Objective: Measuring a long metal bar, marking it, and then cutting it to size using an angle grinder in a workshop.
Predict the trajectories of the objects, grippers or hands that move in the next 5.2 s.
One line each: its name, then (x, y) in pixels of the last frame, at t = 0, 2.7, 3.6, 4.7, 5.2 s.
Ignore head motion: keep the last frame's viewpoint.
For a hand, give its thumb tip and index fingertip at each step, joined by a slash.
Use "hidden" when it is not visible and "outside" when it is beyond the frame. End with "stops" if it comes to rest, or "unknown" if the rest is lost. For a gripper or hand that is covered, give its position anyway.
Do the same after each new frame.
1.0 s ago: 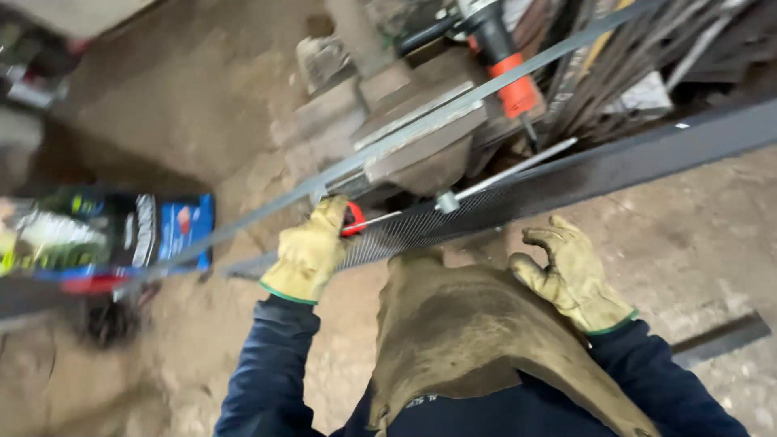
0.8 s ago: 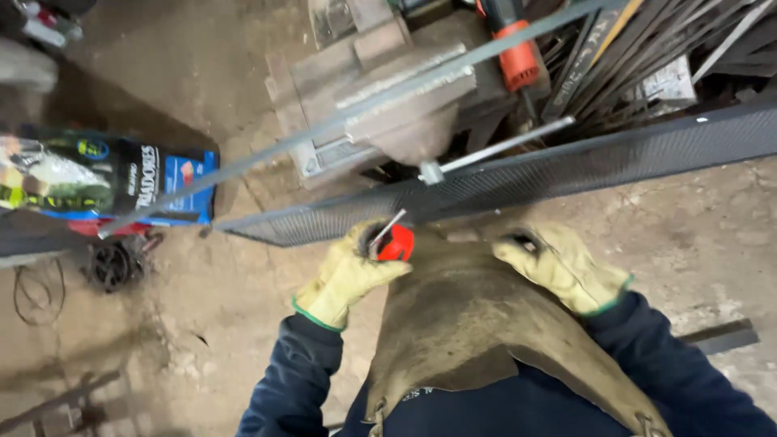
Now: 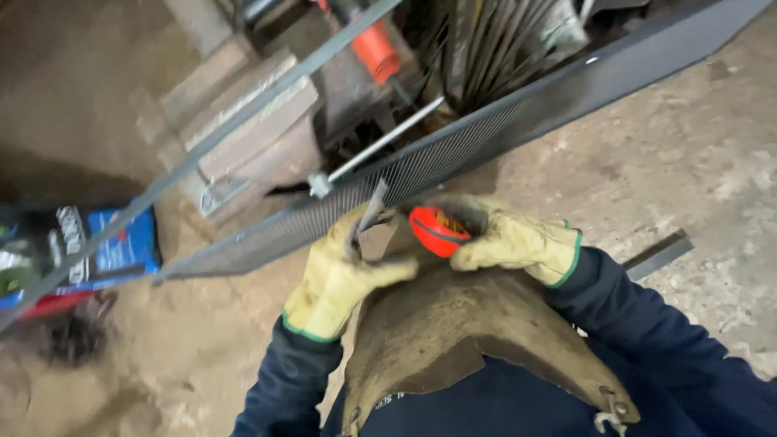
red tape measure: (438, 231) (502, 223) (435, 59) outside outside
right hand: (454, 264)/(425, 200) outside outside outside outside

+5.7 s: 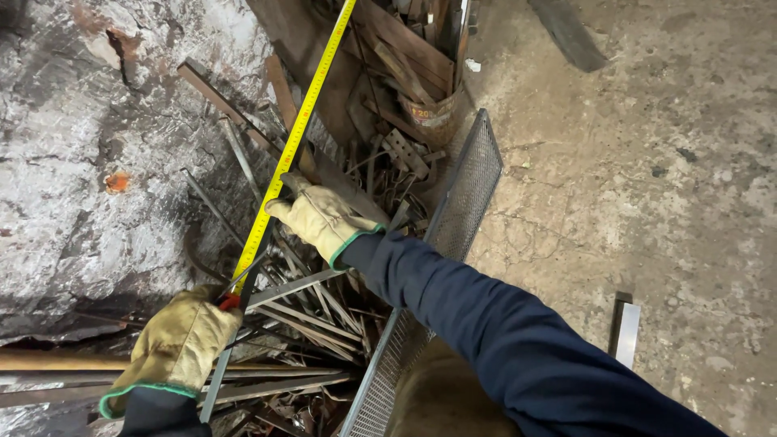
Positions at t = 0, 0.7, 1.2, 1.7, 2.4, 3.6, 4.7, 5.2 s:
red tape measure: (229, 302) (231, 311) (183, 397) outside outside outside outside outside
thin metal scriber: hidden (244, 281) (192, 360) outside outside outside outside outside
right hand: (267, 206)/(291, 196) (261, 218)/(277, 185) (308, 151)/(307, 155) unknown

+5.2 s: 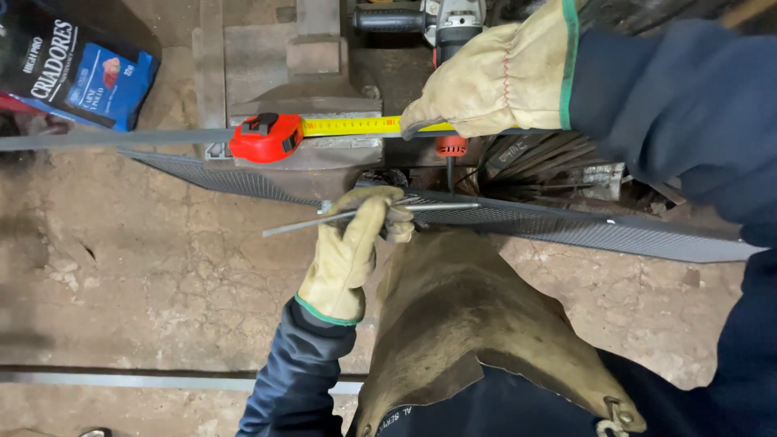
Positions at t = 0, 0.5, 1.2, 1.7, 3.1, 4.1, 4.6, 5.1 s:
red tape measure: (266, 137) (279, 161) (297, 146) (288, 138) hidden (291, 130) (301, 152) (317, 192)
thin metal scriber: (336, 217) (395, 237) (398, 212) (402, 210) (404, 189) (402, 195) (438, 217) (308, 211)
left hand: (375, 199)/(394, 194) (431, 200)/(431, 177) (431, 185)/(429, 162) (440, 175)/(434, 149) (435, 153)/(433, 138) (440, 157)/(435, 133) (443, 200)/(445, 171) (336, 194)/(313, 168)
right hand: (418, 63)/(402, 100) (526, 67)/(527, 105) (465, 75)/(452, 110) (436, 97)/(420, 111) unknown

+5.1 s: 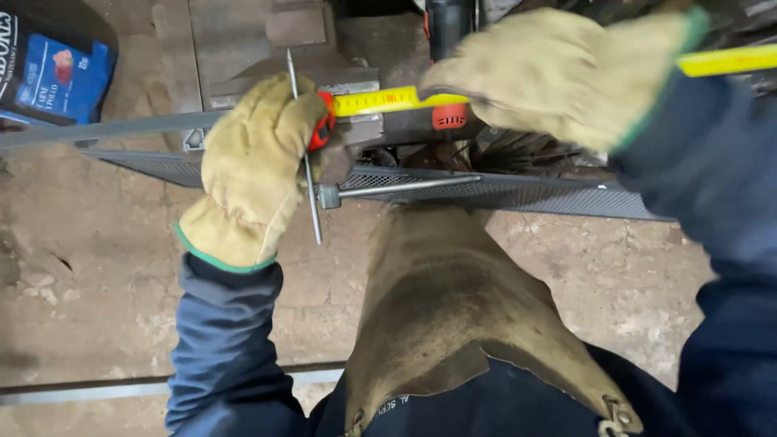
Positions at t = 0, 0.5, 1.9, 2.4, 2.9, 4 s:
red tape measure: (316, 121) (389, 297) (251, 87) (243, 71) stops
thin metal scriber: (305, 148) (378, 331) (151, 306) (218, 273) (239, 278) (368, 181)
metal try square: (181, 69) (181, 69) (181, 69) (135, 233) (142, 179) (479, 17)
left hand: (333, 132)/(309, 97) (404, 315)/(397, 279) (155, 282)/(163, 265) (219, 264)/(226, 256) (292, 301)/(300, 282) (324, 199)/(371, 158)
right hand: (481, 117)/(443, 82) (646, 205)/(605, 198) (241, 138)/(235, 89) (200, 281)/(176, 246) (264, 301)/(246, 292) (522, 92)/(477, 72)

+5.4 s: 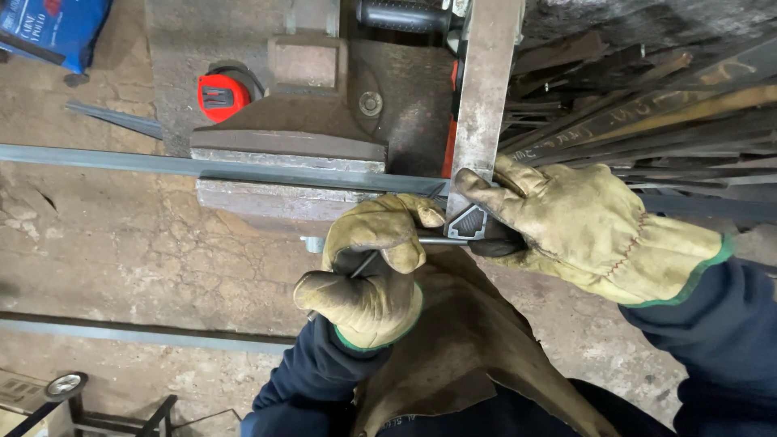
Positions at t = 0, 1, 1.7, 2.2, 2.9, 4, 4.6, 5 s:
thin metal scriber: (379, 249) (375, 296) (248, 335) hidden hidden hidden hidden hidden
metal try square: (482, 115) (498, 118) (184, 309) (191, 68) (157, 76) stops
black and orange angle grinder: (455, 75) (455, 75) (455, 75) (455, 75) (455, 75) (528, 264) (366, 364) outside
left hand: (289, 307)/(404, 252) (410, 280)/(396, 264) (205, 305)/(232, 307) (217, 151)/(215, 138) (222, 144)/(214, 118) (342, 337)/(337, 326) (403, 370)/(401, 345) (450, 373)/(441, 338)
right hand: (511, 221)/(468, 182) (518, 239)/(492, 187) (425, 351)/(400, 306) (392, 331)/(389, 294) (415, 316)/(432, 280) (505, 284)/(521, 247) outside outside

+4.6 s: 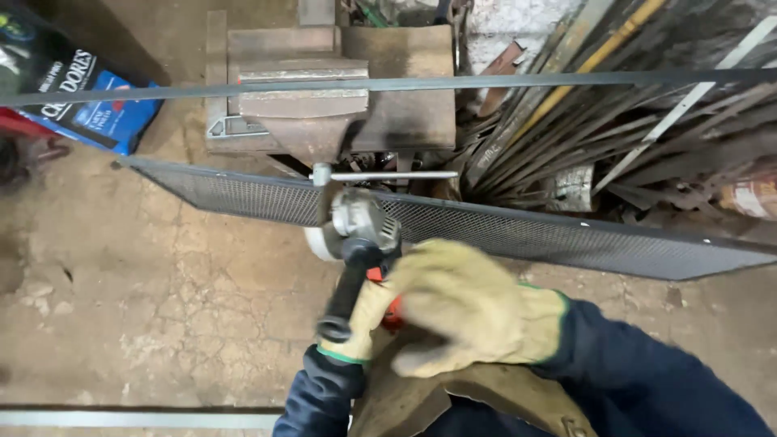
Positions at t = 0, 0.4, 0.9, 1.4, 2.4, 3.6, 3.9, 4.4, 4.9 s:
black and orange angle grinder: (368, 245) (446, 221) (427, 221) (419, 166) (430, 159) (435, 173) stops
left hand: (401, 271)/(400, 259) (442, 259)/(432, 240) (461, 240)/(444, 225) (402, 184)/(411, 179) (406, 186)/(429, 180) (415, 197)/(429, 185) (400, 196)/(434, 183) (405, 195)/(434, 186) (406, 194)/(431, 182)
right hand: (404, 363)/(406, 288) (468, 358)/(425, 299) (515, 230)/(486, 184) (517, 104)/(549, 99) (521, 130)/(564, 125) (532, 123)/(569, 117) stops

